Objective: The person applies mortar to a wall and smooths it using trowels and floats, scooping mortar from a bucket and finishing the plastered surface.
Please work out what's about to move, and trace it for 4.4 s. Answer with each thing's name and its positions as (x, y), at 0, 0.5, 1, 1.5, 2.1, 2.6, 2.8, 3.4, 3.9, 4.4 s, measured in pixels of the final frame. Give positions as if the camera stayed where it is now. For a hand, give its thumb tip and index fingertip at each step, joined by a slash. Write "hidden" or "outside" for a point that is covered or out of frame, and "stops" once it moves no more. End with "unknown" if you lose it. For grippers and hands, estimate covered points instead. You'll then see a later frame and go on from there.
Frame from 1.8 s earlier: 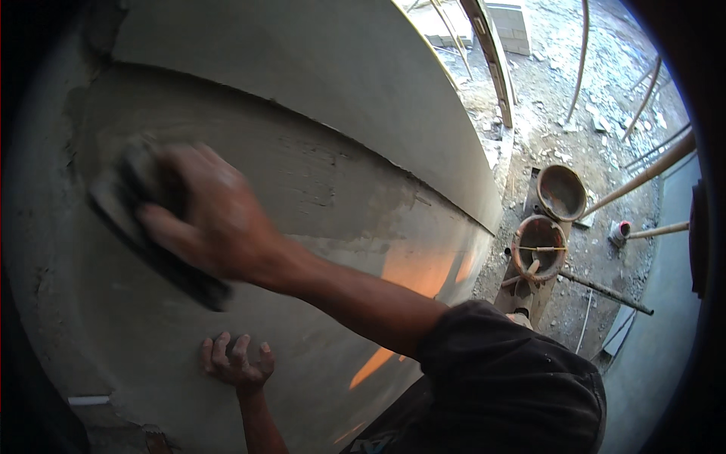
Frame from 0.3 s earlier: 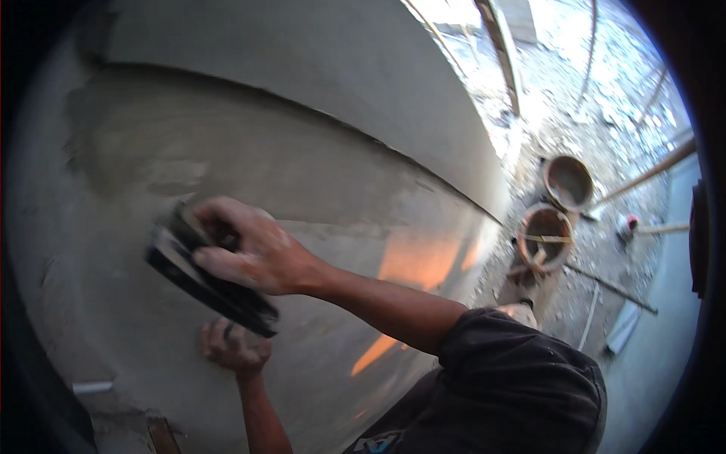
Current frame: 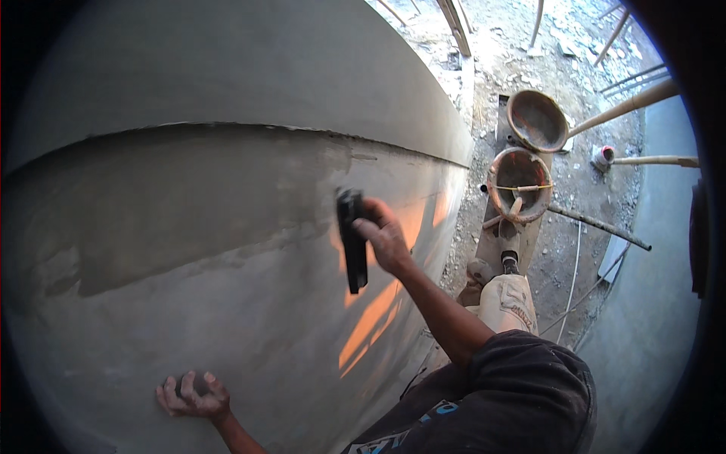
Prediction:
black rectangular plastering float: (352, 241) (358, 185) (186, 243) (380, 187) (273, 199) (38, 264) hidden (124, 170) (234, 217) (21, 276)
left hand: (205, 375)/(188, 376) (199, 382)/(179, 384) (206, 380)/(185, 380) (205, 377)/(186, 383) (222, 380)/(198, 381) (230, 368)/(210, 369) stops
right hand: (354, 222)/(353, 204) (363, 164)/(369, 154) (202, 244)/(206, 196) (387, 171)/(388, 162) (278, 174)/(278, 150) (14, 223)/(29, 194) unknown

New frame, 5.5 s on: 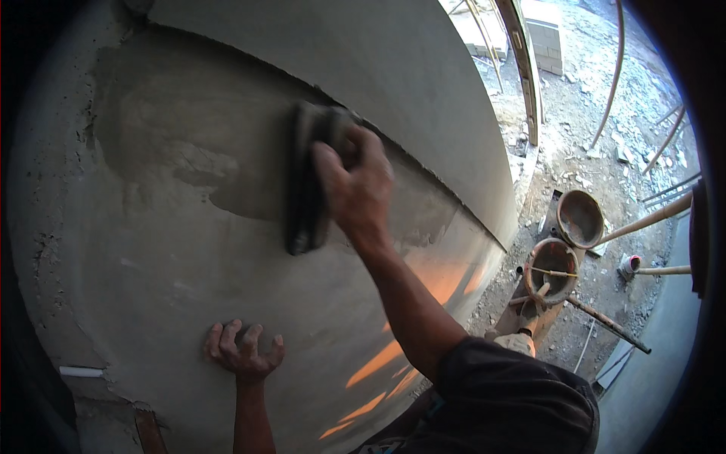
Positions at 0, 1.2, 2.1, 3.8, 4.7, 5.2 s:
black rectangular plastering float: (312, 176) (164, 131) (385, 283) (453, 249) (396, 212) (225, 159)
left hand: (274, 337)/(255, 333) (280, 337)/(260, 333) (261, 338)/(241, 332) (161, 365)/(140, 363) (266, 343)/(230, 332) (272, 346)/(243, 326)
right hand: (321, 148)/(345, 131) (178, 84)/(218, 63) (395, 260)/(381, 243) (463, 238)/(465, 232) (407, 196)/(417, 179) (228, 120)/(258, 91)

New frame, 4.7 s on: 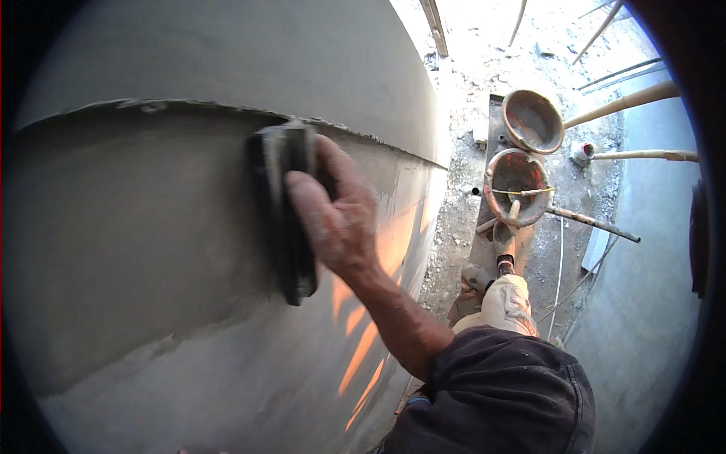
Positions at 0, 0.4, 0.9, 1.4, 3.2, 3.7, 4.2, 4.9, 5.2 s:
black rectangular plastering float: (287, 211) hidden (377, 246) (396, 188) (302, 231) (416, 217) (448, 241) (471, 258) (454, 247)
left hand: (222, 450)/outside (231, 445)/(190, 438) (219, 448)/(182, 451) (204, 428)/(171, 430) unknown

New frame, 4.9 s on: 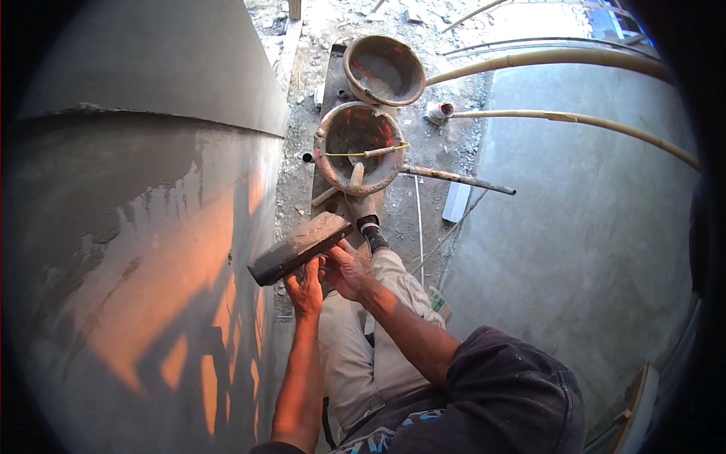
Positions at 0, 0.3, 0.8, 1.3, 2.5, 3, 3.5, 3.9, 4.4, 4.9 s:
black rectangular plastering float: (299, 249) (277, 235) (290, 222) (288, 205) (292, 216) (268, 236) (250, 234) (242, 195) (234, 188) (248, 228)
steel trowel with wooden handle: (358, 167) (358, 167) (365, 169) (377, 205) (341, 193) (282, 210) (296, 175) (281, 173) (257, 183) (253, 165)
left hand: (314, 258)/(310, 250) (280, 246)/(276, 238) (279, 235)/(289, 224) (273, 222)/(284, 204) (266, 238)/(280, 214) (247, 284)/(242, 242) (230, 257)/(237, 237) (230, 215)/(239, 192) (231, 204)/(226, 193) (245, 238)/(236, 231)
right hand: (328, 245)/(321, 240) (364, 191)/(369, 191) (372, 181)/(378, 178) (408, 245)/(412, 228) (375, 191)/(367, 171) (337, 216)/(325, 205) (344, 194)/(341, 167) (326, 187)/(314, 197) (283, 184)/(270, 203) (265, 192)/(259, 190)

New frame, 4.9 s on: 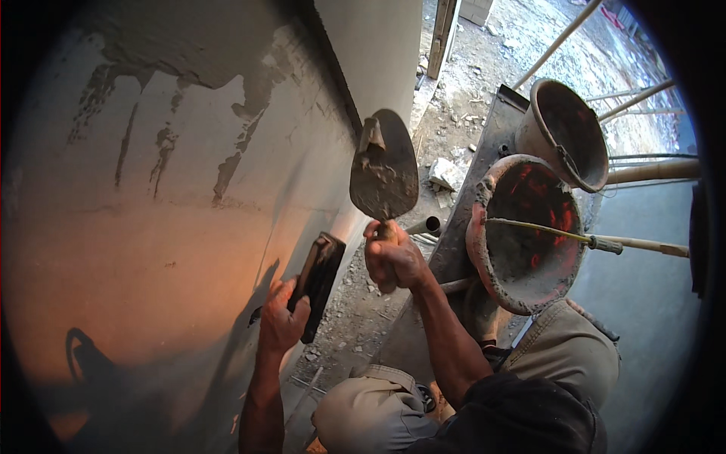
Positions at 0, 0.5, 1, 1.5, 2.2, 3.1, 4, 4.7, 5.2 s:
black rectangular plastering float: (318, 286) (323, 324) (320, 333) (321, 334) (320, 353) (309, 348) (316, 344) (316, 350) (313, 349)
steel trowel with wooden handle: (383, 184) (334, 137) (319, 147) (335, 162) (337, 174) (267, 156) (310, 135) (346, 195) (294, 155)
left hand: (304, 299)/(297, 281) (313, 336)/(308, 319) (312, 347)/(310, 329) (314, 347)/(311, 330) (314, 368)/(308, 352) (306, 363)/(299, 346) (312, 357)/(307, 342) (313, 365)/(307, 349) (308, 363)/(302, 349)
right hand: (376, 244)/(366, 237) (354, 174)/(367, 161) (337, 188)/(347, 177) (346, 203)/(358, 192) (338, 210)/(348, 200) (297, 230)/(310, 204) (331, 192)/(344, 179) (332, 226)/(342, 218) (275, 227)/(293, 214)

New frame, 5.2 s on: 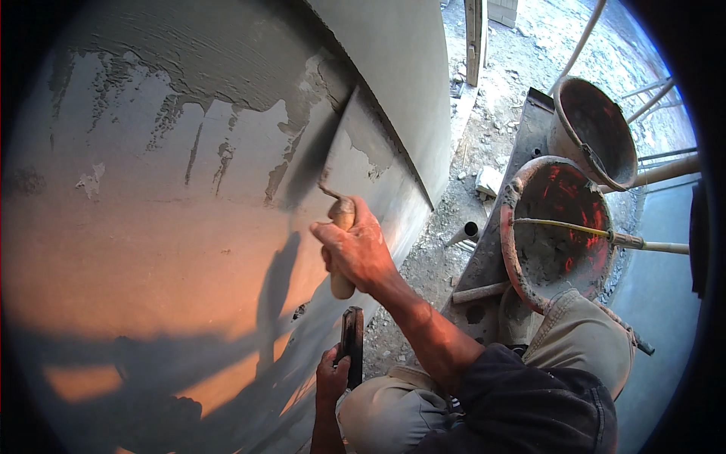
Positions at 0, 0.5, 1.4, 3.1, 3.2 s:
black rectangular plastering float: (352, 347) (354, 347) (360, 334) (571, 119) (581, 123)
steel trowel with wooden handle: (336, 165) (336, 99) (381, 192) (588, 266) (588, 266)
left hand: (346, 360)/(342, 346) (350, 359)/(346, 344) (353, 344)/(350, 330) (572, 104)/(564, 110) (571, 103)/(565, 110)
right hand: (318, 227)/(335, 217) (352, 165)/(369, 145) (377, 235)/(390, 225) (597, 144)/(598, 140) (591, 146)/(592, 136)

